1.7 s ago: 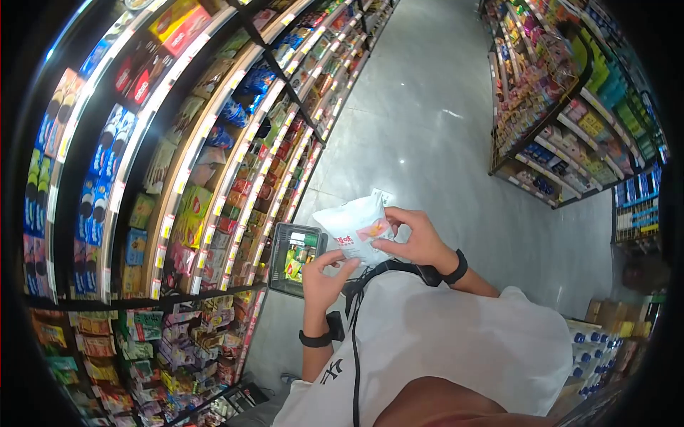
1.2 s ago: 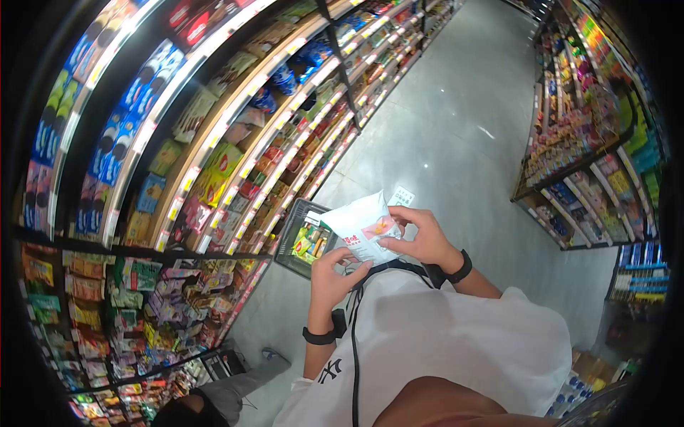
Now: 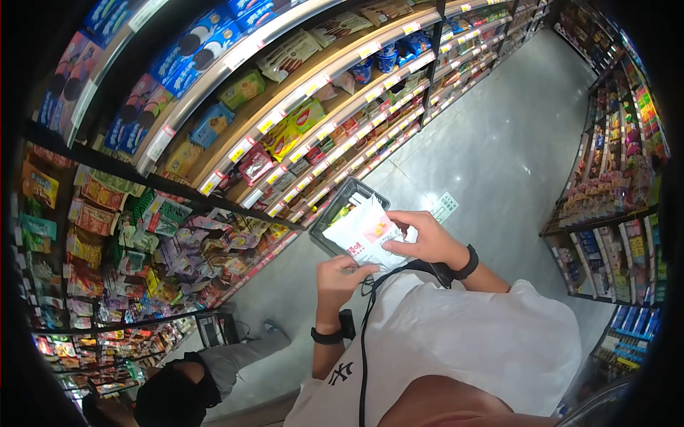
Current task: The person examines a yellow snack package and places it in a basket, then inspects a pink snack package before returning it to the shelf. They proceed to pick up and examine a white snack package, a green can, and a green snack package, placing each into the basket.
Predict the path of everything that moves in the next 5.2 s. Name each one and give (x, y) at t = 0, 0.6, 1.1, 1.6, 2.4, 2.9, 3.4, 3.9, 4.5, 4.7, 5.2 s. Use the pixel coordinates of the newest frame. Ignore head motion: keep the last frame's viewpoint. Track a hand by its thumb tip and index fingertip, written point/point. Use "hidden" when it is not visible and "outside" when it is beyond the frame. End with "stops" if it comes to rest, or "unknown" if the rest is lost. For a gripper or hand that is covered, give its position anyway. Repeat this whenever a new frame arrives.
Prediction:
white snack bag: (366, 235) (485, 182) (531, 155) (496, 102) (481, 60) (490, 60) (464, 91) (416, 161) (348, 94) (342, 93) (335, 102)
left hand: (376, 268)/(367, 262) (474, 220)/(463, 213) (518, 188)/(510, 179) (492, 126)/(481, 121) (481, 84)/(470, 81) (491, 79)/(479, 80) (473, 110)/(457, 114) (426, 171)/(407, 183) (388, 116)/(376, 118) (378, 130)/(367, 135) (377, 145)/(357, 150)
right hand: (386, 247)/(383, 216) (495, 198)/(489, 172) (536, 172)/(533, 152) (507, 128)/(504, 107) (497, 71)/(486, 60) (503, 70)/(493, 62) (479, 102)/(469, 93) (437, 152)/(414, 145) (354, 101)/(343, 97) (340, 94)/(339, 94) (334, 101)/(331, 98)

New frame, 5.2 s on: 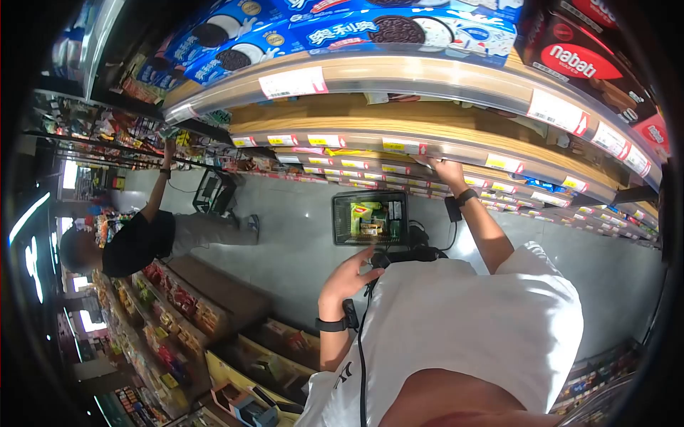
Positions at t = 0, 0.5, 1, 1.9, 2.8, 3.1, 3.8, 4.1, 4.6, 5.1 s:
white snack bag: (423, 161) (429, 162) hidden hidden (428, 147) stops
green can with silver base: hidden hidden hidden (378, 218) (368, 229) (333, 282) (522, 351) (566, 367) (607, 344) (614, 329)
left hand: (381, 270)/(372, 246) (380, 272)/(367, 250) (358, 303)/(352, 297) (389, 311)/(389, 309) outside outside unknown
right hand: (426, 156)/(431, 147) (427, 161)/(437, 152) (410, 231)/(409, 218) (379, 228)/(381, 210) (364, 250)/(373, 221) (331, 306)/(335, 267) (497, 364)/(536, 343) (545, 375)/(575, 360) (592, 350)/(613, 341) (600, 336)/(622, 325)

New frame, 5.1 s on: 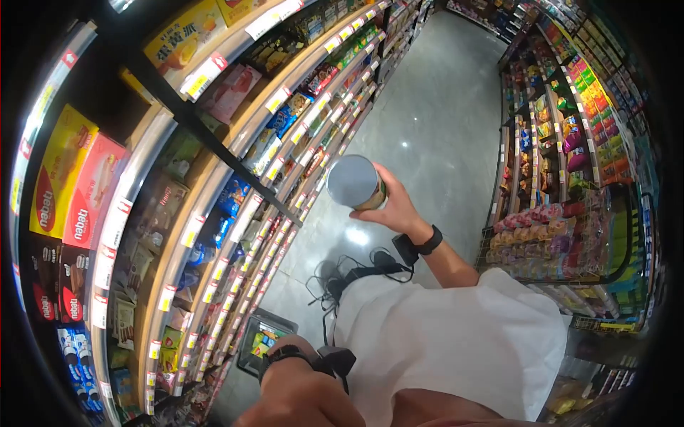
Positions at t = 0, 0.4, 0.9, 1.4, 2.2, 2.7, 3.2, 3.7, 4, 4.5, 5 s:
green can with silver base: (357, 184) (391, 164) (397, 173) (353, 232) (346, 296) (388, 267) (477, 187) (494, 149) (475, 122) (439, 69) (444, 49)
right hand: (352, 218)/(360, 163) (390, 194)/(398, 146) (400, 202)/(398, 155) (362, 264)/(352, 209) (357, 322)/(339, 274) (392, 295)/(383, 240) (477, 213)/(474, 160) (499, 170)/(495, 127) (482, 142)/(475, 101) (450, 88)/(437, 55) (457, 62)/(442, 37)

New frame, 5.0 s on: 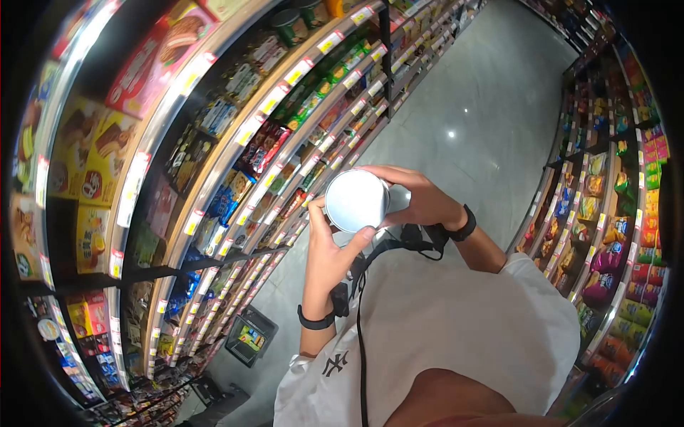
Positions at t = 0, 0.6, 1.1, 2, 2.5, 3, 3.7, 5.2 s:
green can with silver base: (357, 201) (426, 149) (350, 111) (295, 54) (308, 24) (308, 7) hidden hidden
left hand: (372, 228)/(337, 200) (437, 173)/(404, 144) (361, 140)/(328, 89) (305, 75)/(252, 47) (325, 36)/(277, 17) (314, 41)/(280, 29) (310, 49)/(290, 43) (314, 81)/(303, 76)
right hand: (379, 227)/(360, 170) (439, 177)/(431, 122) (374, 140)/(355, 87) (311, 40)/(296, 53) (318, 27)/(313, 23) (300, 13)/outside (286, 16)/(283, 14) (308, 21)/(300, 2)

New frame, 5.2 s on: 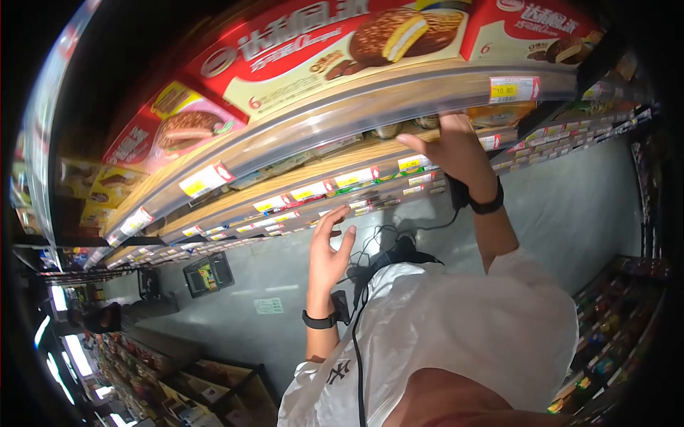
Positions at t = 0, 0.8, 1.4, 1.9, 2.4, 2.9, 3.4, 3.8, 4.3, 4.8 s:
green can with silver base: hidden hidden hidden (218, 280) (218, 280) (218, 280) (218, 280) (219, 279) (179, 293) (128, 319)
left hand: (353, 230)/(348, 210) (247, 356)/(242, 347) (217, 367)/(215, 362) (183, 361)/(183, 357) (162, 369)/(162, 366) (144, 341)/(145, 338) (165, 322)/(167, 320) (182, 323)/(183, 321) (155, 326)/(154, 319) (136, 325)/(129, 312)
right hand: (403, 142)/(417, 99) (257, 345)/(246, 334) (206, 340)/(203, 333) (176, 344)/(176, 341) (155, 352)/(156, 348) (142, 304)/(143, 298) (201, 288)/(202, 279) (218, 282)/(218, 274) (178, 297)/(178, 289) (128, 327)/(122, 320)

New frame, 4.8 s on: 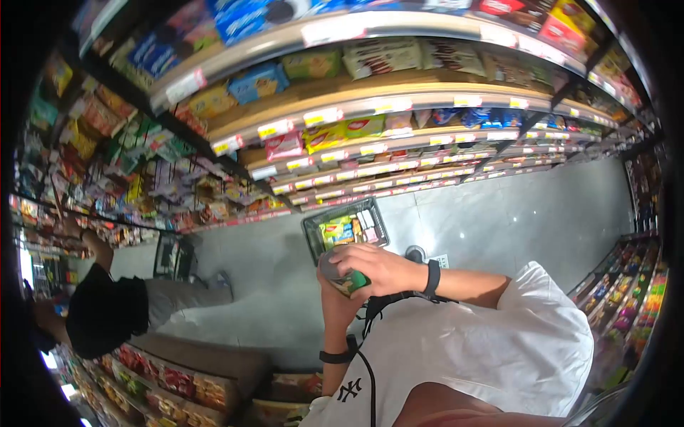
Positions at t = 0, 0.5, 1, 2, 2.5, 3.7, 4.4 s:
green can with silver base: (343, 273) (519, 224) (574, 212) (592, 161) (614, 180) (621, 156) (620, 146)
left hand: (374, 287)/(326, 257) (506, 249)/(516, 199) (564, 230)/(575, 189) (586, 178)/(594, 149) (607, 192)/(617, 168) (618, 165)/(622, 148) (619, 154)/(618, 135)
right hand: (356, 296)/(345, 273) (520, 250)/(535, 205) (572, 228)/(587, 203) (594, 171)/(604, 155) (614, 189)/(621, 176) (623, 161)/(627, 152) (622, 152)/(624, 142)

